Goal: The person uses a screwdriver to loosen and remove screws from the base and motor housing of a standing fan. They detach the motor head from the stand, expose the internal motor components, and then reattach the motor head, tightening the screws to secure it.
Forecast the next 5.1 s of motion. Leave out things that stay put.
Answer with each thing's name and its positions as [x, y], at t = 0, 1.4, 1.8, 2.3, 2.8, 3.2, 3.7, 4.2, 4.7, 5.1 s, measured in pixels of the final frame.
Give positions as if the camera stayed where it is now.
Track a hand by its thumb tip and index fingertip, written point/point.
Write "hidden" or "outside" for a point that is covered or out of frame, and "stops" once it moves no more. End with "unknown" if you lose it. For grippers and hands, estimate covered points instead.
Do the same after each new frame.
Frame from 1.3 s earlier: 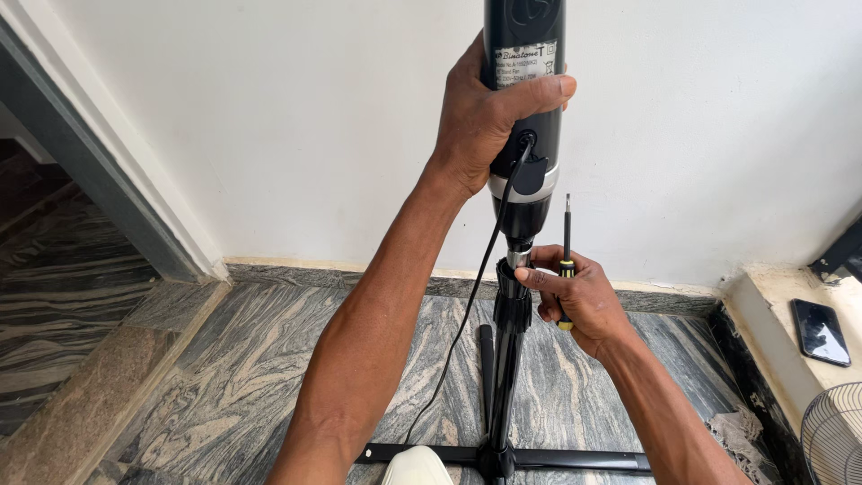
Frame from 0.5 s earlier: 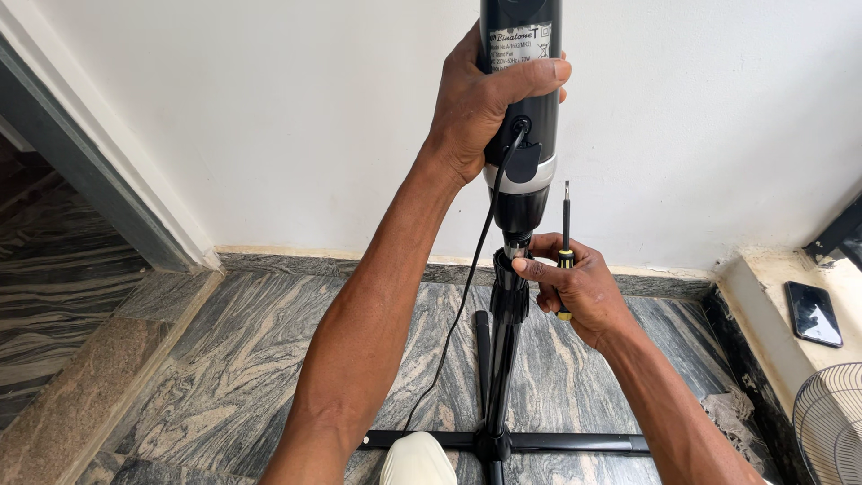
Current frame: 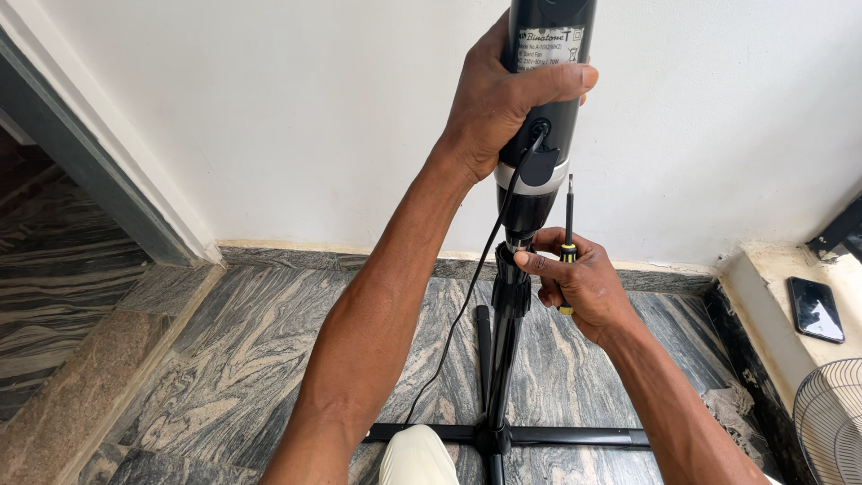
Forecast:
black fan motor housing column: [541, 115] [544, 128] [545, 132] [543, 139] stops
left hand: [583, 88]/[574, 48] [587, 101]/[573, 69] [589, 109]/[574, 72] [584, 118]/[571, 76] [585, 122]/[574, 82] [588, 124]/[575, 84] [586, 122]/[574, 78] [591, 123]/[578, 79] [586, 123]/[573, 82] [585, 125]/[573, 87]
right hand: [519, 257]/[528, 250] [513, 281]/[521, 257] [514, 280]/[524, 259] [514, 276]/[522, 255] [515, 275]/[523, 254] [513, 275]/[524, 253] [517, 273]/[525, 247] [525, 270]/[534, 245] [521, 281]/[530, 256] [521, 280]/[531, 255]

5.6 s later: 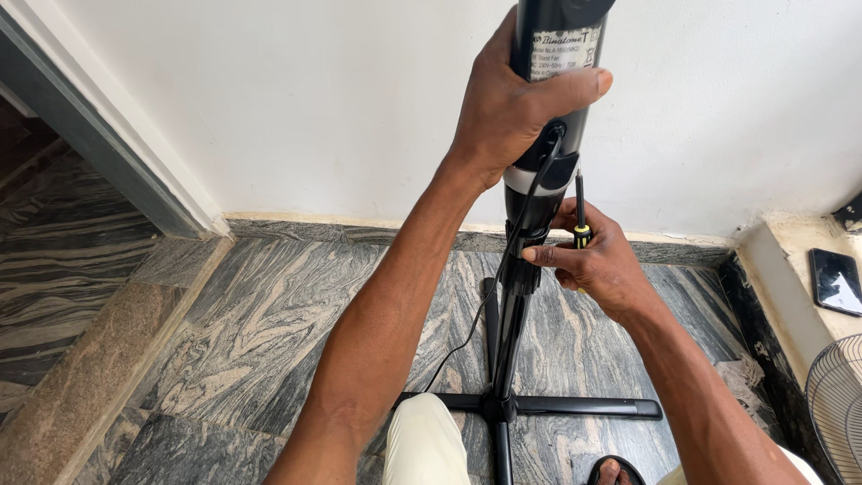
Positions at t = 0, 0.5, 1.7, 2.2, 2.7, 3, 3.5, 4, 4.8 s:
black and yellow screwdriver: [582, 230] [581, 229] [627, 221] [622, 225] [630, 214] [636, 214] [597, 226] stops
left hand: [597, 97]/[584, 47] [589, 101]/[582, 55] [462, 150]/[498, 126] [475, 194]/[489, 177] [446, 168]/[480, 168] [449, 167]/[480, 167] [514, 231]/[517, 193] [530, 245]/[521, 199] [530, 238]/[526, 208]
right hand: [526, 253]/[539, 228] [526, 254]/[537, 225] [589, 215]/[583, 199] [581, 227]/[578, 208] [590, 216]/[587, 197] [596, 215]/[592, 196] [542, 243]/[559, 211] [534, 250]/[552, 220] [544, 243]/[552, 223]

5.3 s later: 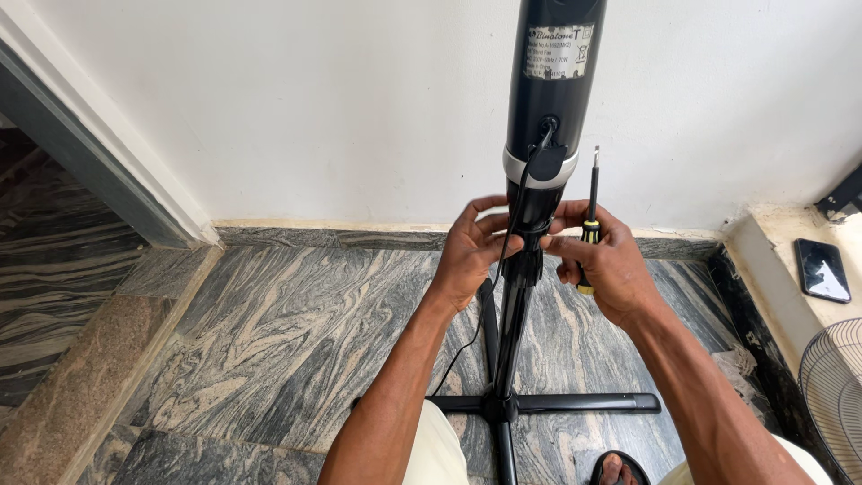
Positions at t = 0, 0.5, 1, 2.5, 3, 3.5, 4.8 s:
black and yellow screwdriver: [591, 224] [587, 224] [573, 236] [591, 245] [582, 244] [579, 247] [575, 248]
left hand: [521, 241]/[511, 203] [509, 232]/[516, 211] [540, 239]/[505, 208] [515, 241]/[512, 214] [516, 239]/[518, 199] [524, 231]/[507, 206] [525, 240]/[506, 183]
right hand: [543, 241]/[549, 220] [530, 245]/[551, 226] [524, 259]/[543, 232] [543, 249]/[560, 217] [524, 254]/[550, 221] [528, 250]/[559, 218] [520, 257]/[553, 222]

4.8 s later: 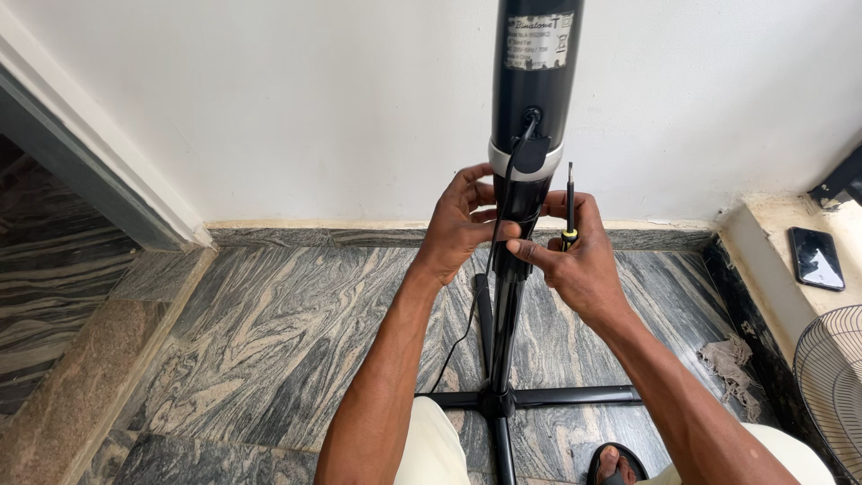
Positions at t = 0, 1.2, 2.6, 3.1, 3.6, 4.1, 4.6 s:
left hand: [519, 227]/[499, 170] [504, 215]/[506, 179] [509, 229]/[514, 197] [510, 220]/[516, 195] [521, 227]/[514, 191] [534, 230]/[506, 189] [523, 221]/[514, 188]
right hand: [515, 245]/[547, 209] [527, 231]/[550, 194] [529, 237]/[558, 197] [525, 235]/[550, 193] [518, 242]/[553, 199] [519, 238]/[555, 194] [519, 233]/[552, 190]

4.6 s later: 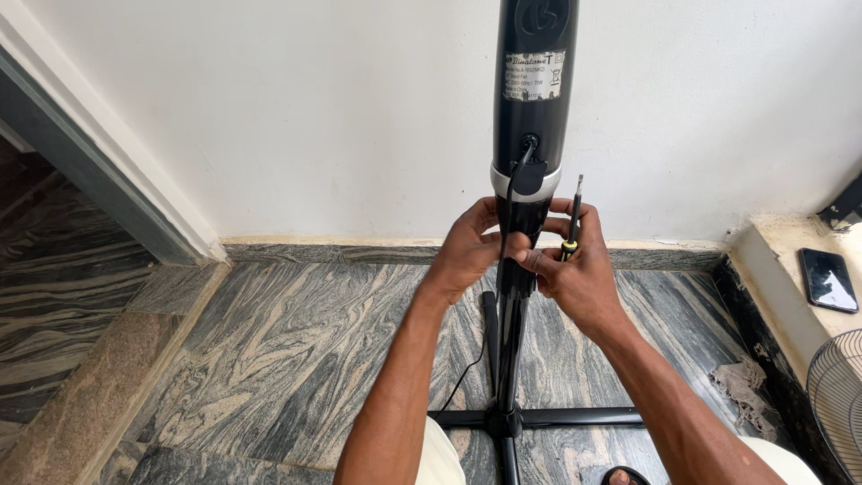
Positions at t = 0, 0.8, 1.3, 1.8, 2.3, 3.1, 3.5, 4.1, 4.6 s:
black and yellow screwdriver: [570, 244] [573, 252] [564, 257] [554, 275] [562, 274] [560, 279] [557, 280] stops
left hand: [525, 240]/[516, 207] [526, 250]/[514, 217] [529, 250]/[521, 220] [527, 251]/[520, 218] [540, 252]/[570, 211] [543, 248]/[548, 223] [553, 242]/[554, 232] [554, 246]/[564, 218] [571, 225]/[533, 195]
right hand: [521, 251]/[552, 209] [520, 261]/[561, 207] [515, 267]/[543, 218] [506, 290]/[517, 266] [509, 287]/[527, 276] stops

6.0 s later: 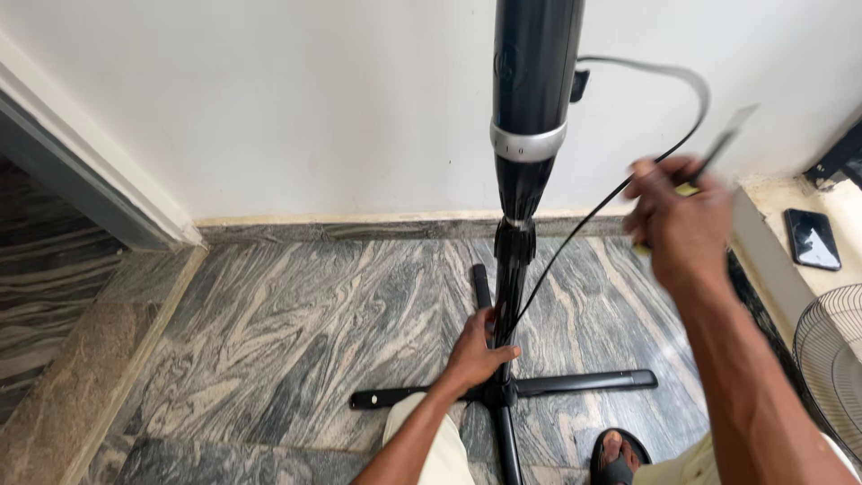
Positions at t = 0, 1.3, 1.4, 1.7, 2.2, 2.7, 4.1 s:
black and yellow screwdriver: [691, 185] [558, 360] [546, 377] [549, 399] [554, 353] [720, 222] [579, 332]
black power cord with plug: [613, 195] [562, 311] [542, 318] [555, 366] [543, 336] [659, 234] [538, 272]
left hand: [523, 349]/[495, 305] [568, 301]/[576, 296] [559, 293]/[567, 288] [518, 313]/[526, 304] [510, 412]/[504, 416] outside [593, 369]/[583, 345]
right hand: [637, 169]/[639, 178] [522, 359]/[520, 366] [509, 375]/[510, 377] [519, 390]/[519, 391] [530, 338]/[532, 347] [702, 195]/[700, 203] [573, 334]/[556, 311]

